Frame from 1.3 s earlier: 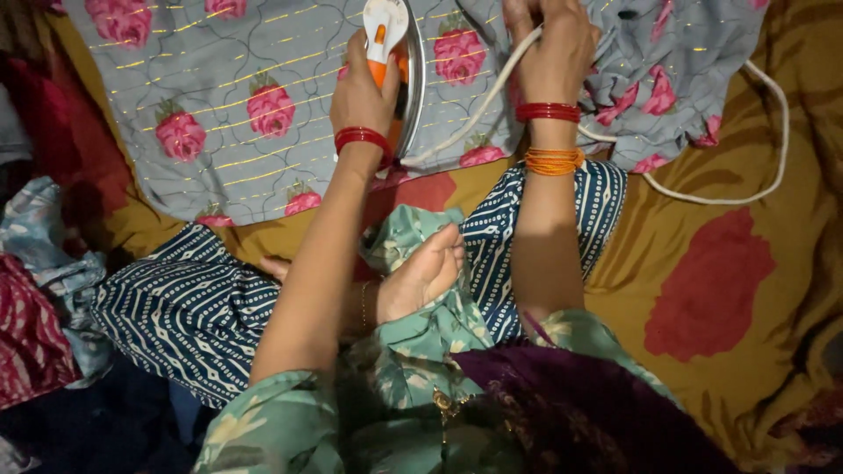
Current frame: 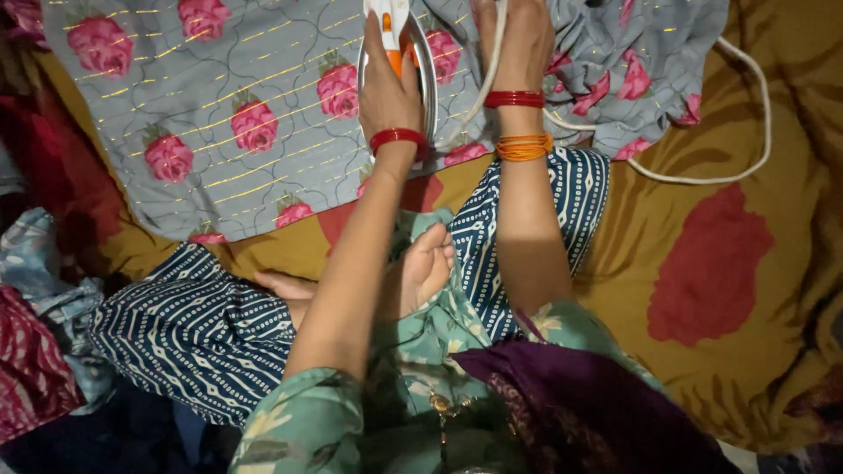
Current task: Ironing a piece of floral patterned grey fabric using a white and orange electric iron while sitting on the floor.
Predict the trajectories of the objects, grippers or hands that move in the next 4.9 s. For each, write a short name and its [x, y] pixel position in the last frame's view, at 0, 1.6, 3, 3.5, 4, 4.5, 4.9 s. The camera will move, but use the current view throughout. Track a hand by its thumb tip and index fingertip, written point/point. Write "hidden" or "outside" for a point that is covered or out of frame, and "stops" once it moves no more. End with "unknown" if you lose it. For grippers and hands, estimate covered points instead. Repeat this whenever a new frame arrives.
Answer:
white and orange electric iron: [398, 74] [414, 81] [397, 66] [392, 110] [367, 85] [370, 132] [356, 97]
left hand: [406, 53]/[359, 11] [421, 70]/[382, 27] [396, 55]/[363, 7] [394, 105]/[364, 60] [370, 79]/[335, 35] [372, 126]/[335, 88] [351, 91]/[314, 51]
right hand: outside outside outside [444, 16]/[459, 9] [450, 5]/outside [430, 32]/[444, 12] [433, 28]/[457, 14]

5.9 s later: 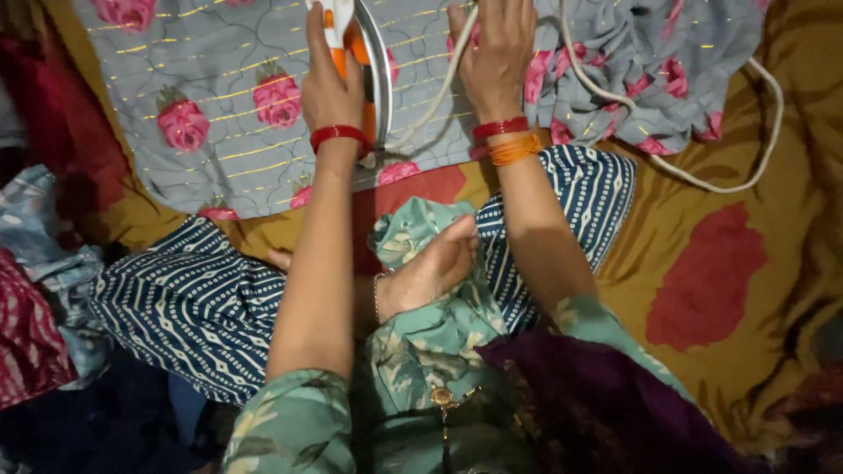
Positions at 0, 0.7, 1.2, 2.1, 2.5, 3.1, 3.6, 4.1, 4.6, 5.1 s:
white and orange electric iron: [350, 68] [336, 112] [327, 83] [301, 81] [302, 120] [295, 108] [292, 110] [294, 109] [283, 80] [305, 120]
left hand: [347, 58]/[313, 9] [334, 107]/[292, 63] [327, 75]/[282, 30] [298, 77]/[249, 39] [299, 108]/[250, 74] [293, 102]/[245, 70] [290, 102]/[235, 66] [290, 101]/[239, 68] [280, 73]/[223, 34] [300, 108]/[249, 80]
right hand: [452, 10]/outside [431, 39]/[447, 9] [440, 37]/[457, 4] [437, 41]/[450, 5] [431, 59]/[438, 25] [425, 50]/[432, 14] [440, 61]/[442, 20] [431, 51]/[434, 13] [441, 44]/[445, 1] [438, 44]/[448, 6]

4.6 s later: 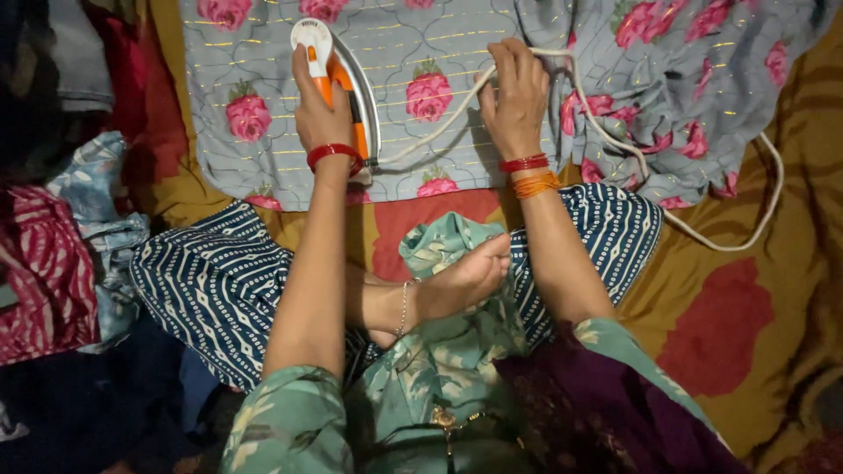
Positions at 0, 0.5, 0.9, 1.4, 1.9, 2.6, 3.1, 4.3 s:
white and orange electric iron: [337, 92] [351, 129] [350, 107] [352, 132] [359, 121] [394, 124] [400, 86] [386, 92]
left hand: [336, 85]/[296, 45] [348, 119]/[309, 87] [342, 101]/[305, 68] [348, 120]/[305, 93] [357, 113]/[317, 83] [393, 115]/[355, 84] [405, 76]/[369, 33] [368, 183]/[334, 134]
right hand: [483, 81]/[494, 46] [480, 80]/[495, 51] [485, 80]/[500, 52] [483, 93]/[498, 66] [487, 84]/[502, 57] [504, 71]/[519, 50] [531, 77]/[531, 50] [377, 72]/[400, 45]

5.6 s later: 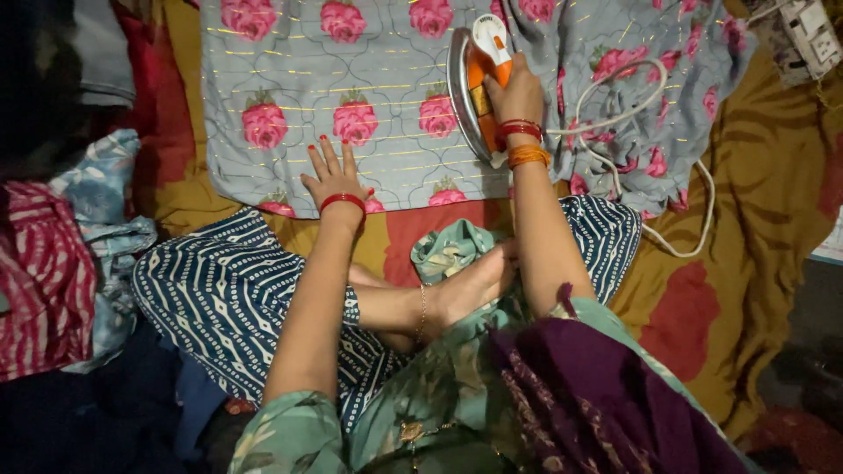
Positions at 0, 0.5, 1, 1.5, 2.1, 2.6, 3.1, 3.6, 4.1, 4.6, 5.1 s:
white and orange electric iron: [483, 92] [507, 133] [520, 90] [504, 140] [501, 116] [479, 114] [460, 122] [434, 113] [420, 141] [372, 132] [356, 132]
left hand: [372, 189]/[344, 140] [374, 190]/[347, 140] [373, 187]/[346, 138] [373, 188]/[348, 139] [377, 186]/[350, 138] [377, 187]/[350, 139] [379, 185]/[351, 138] [379, 187]/[352, 142] [329, 179]/[295, 132] [326, 188]/[277, 141] [309, 173]/[277, 142]
right hand: [488, 79]/[511, 65] [511, 121]/[534, 106] [525, 77]/[549, 62] [506, 121]/[529, 111] [502, 94]/[528, 93] [477, 95]/[502, 87] [457, 103]/[485, 101] [428, 99]/[453, 90] [420, 135]/[441, 117] [368, 127]/[395, 112] [352, 125]/[376, 110]

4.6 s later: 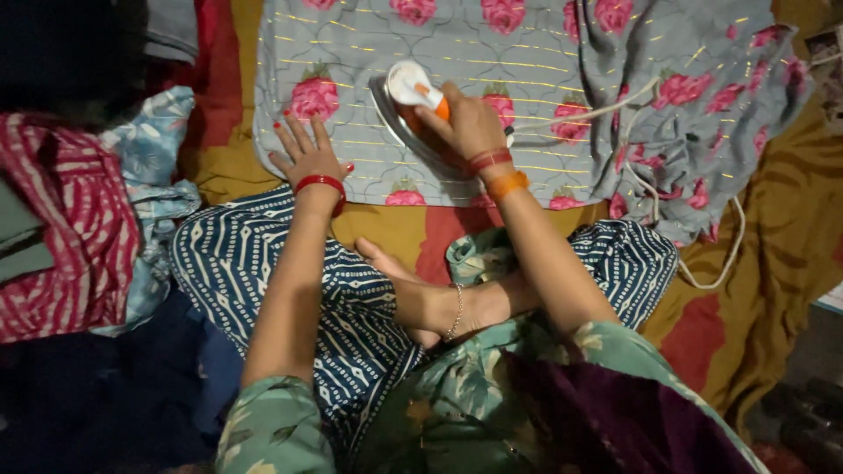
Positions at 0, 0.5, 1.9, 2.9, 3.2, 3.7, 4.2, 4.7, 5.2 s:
white and orange electric iron: [419, 118] [402, 116] [405, 153] [526, 168] [501, 184] [441, 178] [417, 156] [398, 168] [396, 150]
left hand: [354, 168]/[311, 113] [341, 151]/[313, 115] [337, 159]/[328, 145] [330, 157]/[327, 140] [333, 152]/[323, 138] [334, 153]/[322, 135] [325, 152]/[310, 126] stops
right hand: [417, 114]/[444, 102] [401, 109]/[425, 97] [403, 142]/[418, 116] [546, 169]/[545, 146] [505, 194]/[509, 161] [430, 192]/[448, 161] [404, 150]/[429, 125] [390, 156]/[410, 139] [384, 127]/[390, 133]

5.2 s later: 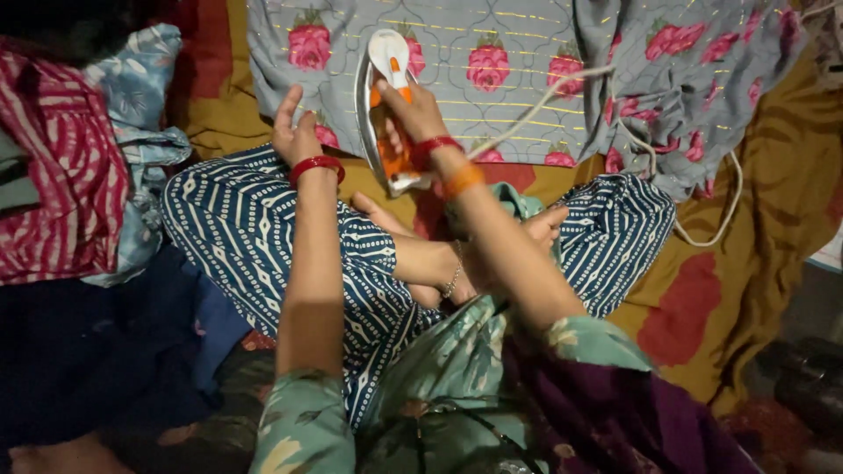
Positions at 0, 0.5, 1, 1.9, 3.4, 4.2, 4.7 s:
white and orange electric iron: [391, 113] [379, 89] [383, 120] [400, 129] [405, 88] [415, 87] [415, 124]
left hand: [315, 115]/[296, 86] [316, 115]/[298, 87] [323, 113]/[306, 86] [327, 114]/[312, 89] [338, 116]/[326, 96] [337, 123]/[329, 101] [312, 120]/[302, 102]
right hand: [377, 88]/[384, 96] [369, 50]/[376, 52] [374, 95]/[389, 85] [390, 106]/[412, 98] [397, 62]/[418, 43] [407, 61]/[428, 58] [409, 101]/[428, 96]

